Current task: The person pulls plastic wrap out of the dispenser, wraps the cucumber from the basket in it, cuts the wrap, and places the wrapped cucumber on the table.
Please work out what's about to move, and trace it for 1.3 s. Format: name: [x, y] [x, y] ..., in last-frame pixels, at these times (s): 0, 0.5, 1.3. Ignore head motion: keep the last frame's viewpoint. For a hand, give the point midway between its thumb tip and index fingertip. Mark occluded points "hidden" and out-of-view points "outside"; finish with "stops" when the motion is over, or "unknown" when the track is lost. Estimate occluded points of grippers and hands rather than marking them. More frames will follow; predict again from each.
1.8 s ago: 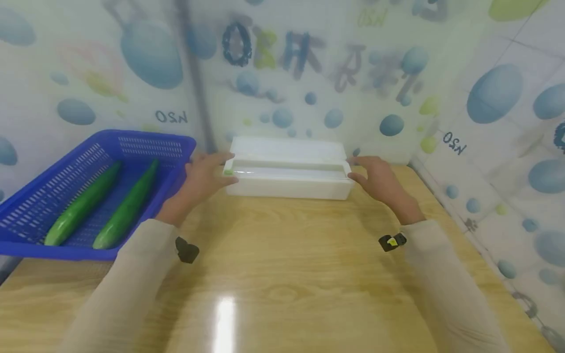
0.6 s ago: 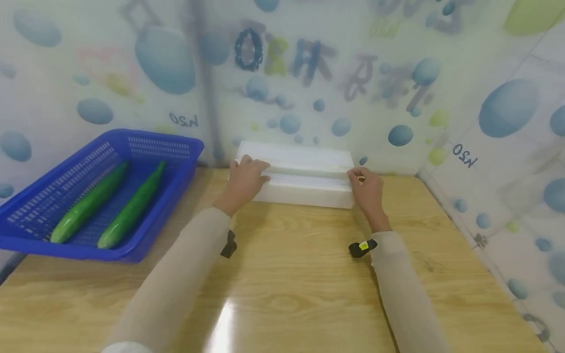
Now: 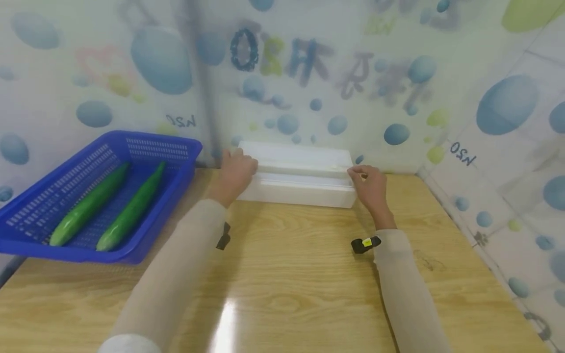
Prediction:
left hand: [247, 171] [247, 166] [240, 162]
right hand: [346, 171] [346, 166] [353, 157]

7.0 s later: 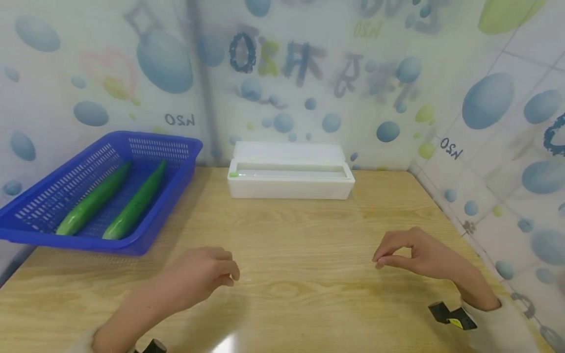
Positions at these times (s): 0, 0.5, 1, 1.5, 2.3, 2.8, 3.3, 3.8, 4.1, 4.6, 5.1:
left hand: [230, 281] [229, 289] [224, 285] [227, 288] [228, 284] [227, 290] [226, 289] [219, 265] [193, 210] [163, 165] [147, 153]
right hand: [376, 262] [368, 273] [359, 277] [350, 273] [350, 279] stops

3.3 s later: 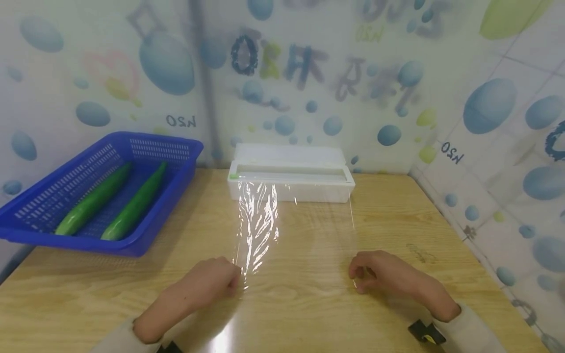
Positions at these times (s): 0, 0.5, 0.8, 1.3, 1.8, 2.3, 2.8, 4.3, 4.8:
green cucumber: [138, 205] [138, 205] [138, 205] [138, 205] [138, 205] [138, 205] [138, 205] [147, 199] [143, 189]
left hand: [224, 291] [218, 267] [193, 211] [163, 166] [148, 154] [145, 162] [150, 166] [144, 197] [142, 186]

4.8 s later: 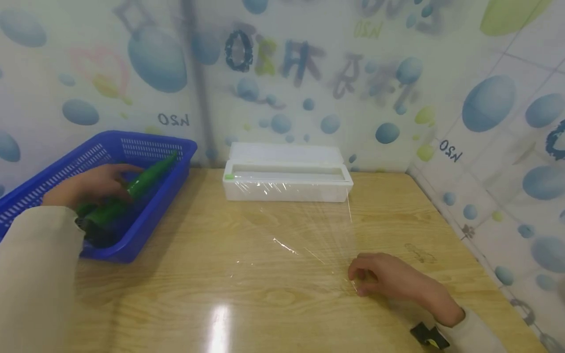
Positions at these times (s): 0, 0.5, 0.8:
green cucumber: [129, 194] [130, 172] [137, 159]
left hand: [133, 187] [134, 166] [142, 151]

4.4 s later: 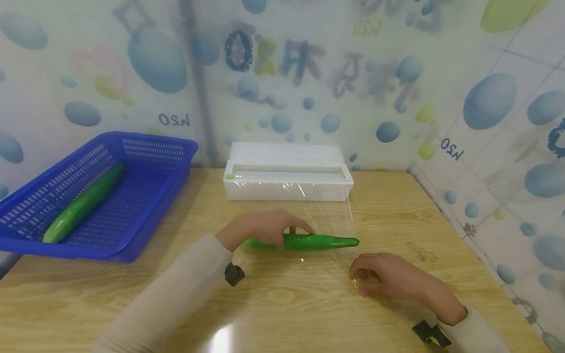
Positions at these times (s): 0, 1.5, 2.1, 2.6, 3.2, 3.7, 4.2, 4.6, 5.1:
clear plastic wrap sheet: [297, 234] [296, 235] [295, 233] [295, 233] [295, 233] [296, 232] [295, 227] [295, 225] [296, 222]
left hand: [292, 242] [296, 248] [257, 247] [232, 280] [234, 271] [237, 260] [242, 254] [242, 249] [244, 237]
right hand: [351, 286] [352, 290] [356, 292] [355, 292] [356, 292] [353, 294] [355, 277] [353, 263] [357, 253]

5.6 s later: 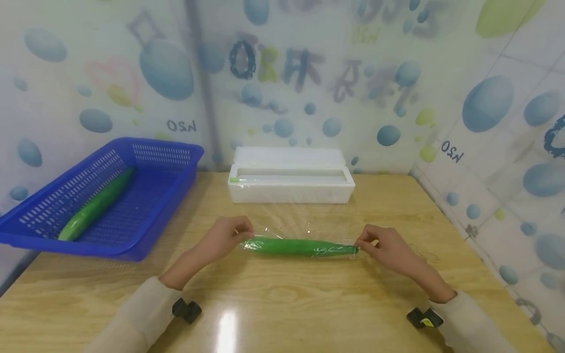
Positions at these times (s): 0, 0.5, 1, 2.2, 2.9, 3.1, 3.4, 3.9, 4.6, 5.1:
green cucumber: [299, 247] [299, 247] [297, 247] [297, 246] [297, 242] [297, 240] [296, 236] [296, 233] [297, 225] [297, 224]
clear plastic wrap sheet: [297, 221] [295, 221] [295, 220] [295, 219] [295, 217] [295, 216] [294, 213] [294, 211] [295, 206] [294, 206]
left hand: [248, 237] [248, 236] [244, 237] [244, 236] [242, 223] [249, 234] [247, 233] [248, 228] [246, 221] [249, 224]
right hand: [354, 246] [351, 245] [350, 245] [346, 249] [344, 245] [344, 243] [342, 237] [341, 231] [341, 226] [344, 227]

